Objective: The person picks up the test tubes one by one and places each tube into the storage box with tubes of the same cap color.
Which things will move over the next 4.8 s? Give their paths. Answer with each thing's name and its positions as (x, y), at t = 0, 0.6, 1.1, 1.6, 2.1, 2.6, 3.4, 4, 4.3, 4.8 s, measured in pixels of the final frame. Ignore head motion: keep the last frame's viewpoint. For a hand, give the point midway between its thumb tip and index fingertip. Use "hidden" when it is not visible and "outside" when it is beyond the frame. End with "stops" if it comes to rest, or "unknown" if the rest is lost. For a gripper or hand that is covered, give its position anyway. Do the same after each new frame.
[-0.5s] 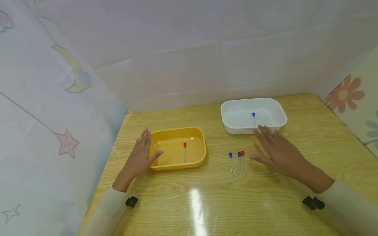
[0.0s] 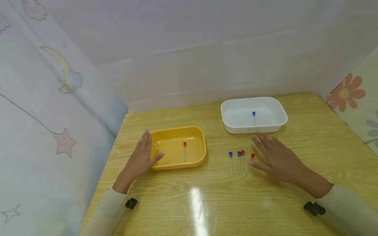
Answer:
red-capped test tube: (250, 165) (250, 165) (250, 165) (250, 165) (250, 165) (250, 164) (248, 159) (240, 154) (236, 154) (228, 154)
right hand: (256, 150) (255, 160) (256, 163) (255, 164) (255, 164) (255, 163) (252, 160) (246, 155) (241, 155) (233, 155)

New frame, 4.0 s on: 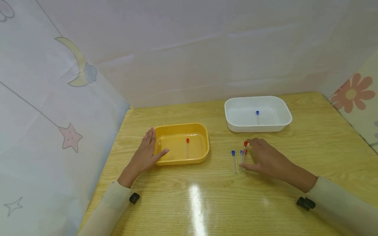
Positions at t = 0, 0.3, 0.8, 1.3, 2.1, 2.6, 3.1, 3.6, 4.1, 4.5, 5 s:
red-capped test tube: (243, 153) (239, 153) (231, 152) (223, 151) (213, 147) (207, 147) (202, 146) (198, 145) (195, 144) (192, 143) (189, 143)
right hand: (249, 154) (244, 154) (236, 154) (227, 151) (217, 147) (211, 147) (207, 147) (202, 146) (199, 144) (196, 144) (192, 144)

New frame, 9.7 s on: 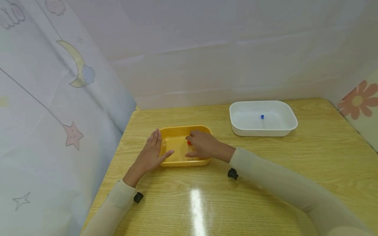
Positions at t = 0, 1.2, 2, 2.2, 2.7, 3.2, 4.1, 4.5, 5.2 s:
right hand: (190, 149) (199, 151) (208, 156) (211, 157) (222, 157) (229, 159) (243, 161) (248, 162) (254, 164)

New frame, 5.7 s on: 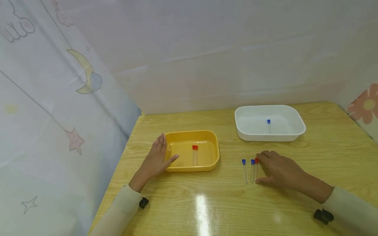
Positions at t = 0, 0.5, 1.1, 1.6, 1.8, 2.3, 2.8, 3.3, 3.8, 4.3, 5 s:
red-capped test tube: (257, 170) (256, 170) (257, 170) (254, 168) (253, 167) (250, 163) (242, 163) (236, 162) (232, 160) (225, 156) (215, 156)
right hand: (261, 169) (260, 171) (259, 171) (258, 169) (256, 168) (252, 165) (244, 165) (240, 163) (234, 160) (227, 157) (220, 155)

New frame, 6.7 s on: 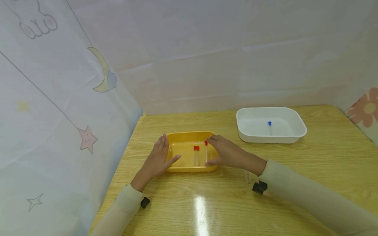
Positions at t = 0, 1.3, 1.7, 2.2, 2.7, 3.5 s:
right hand: (210, 153) (204, 155) (204, 156) (205, 158) (206, 159) (207, 162)

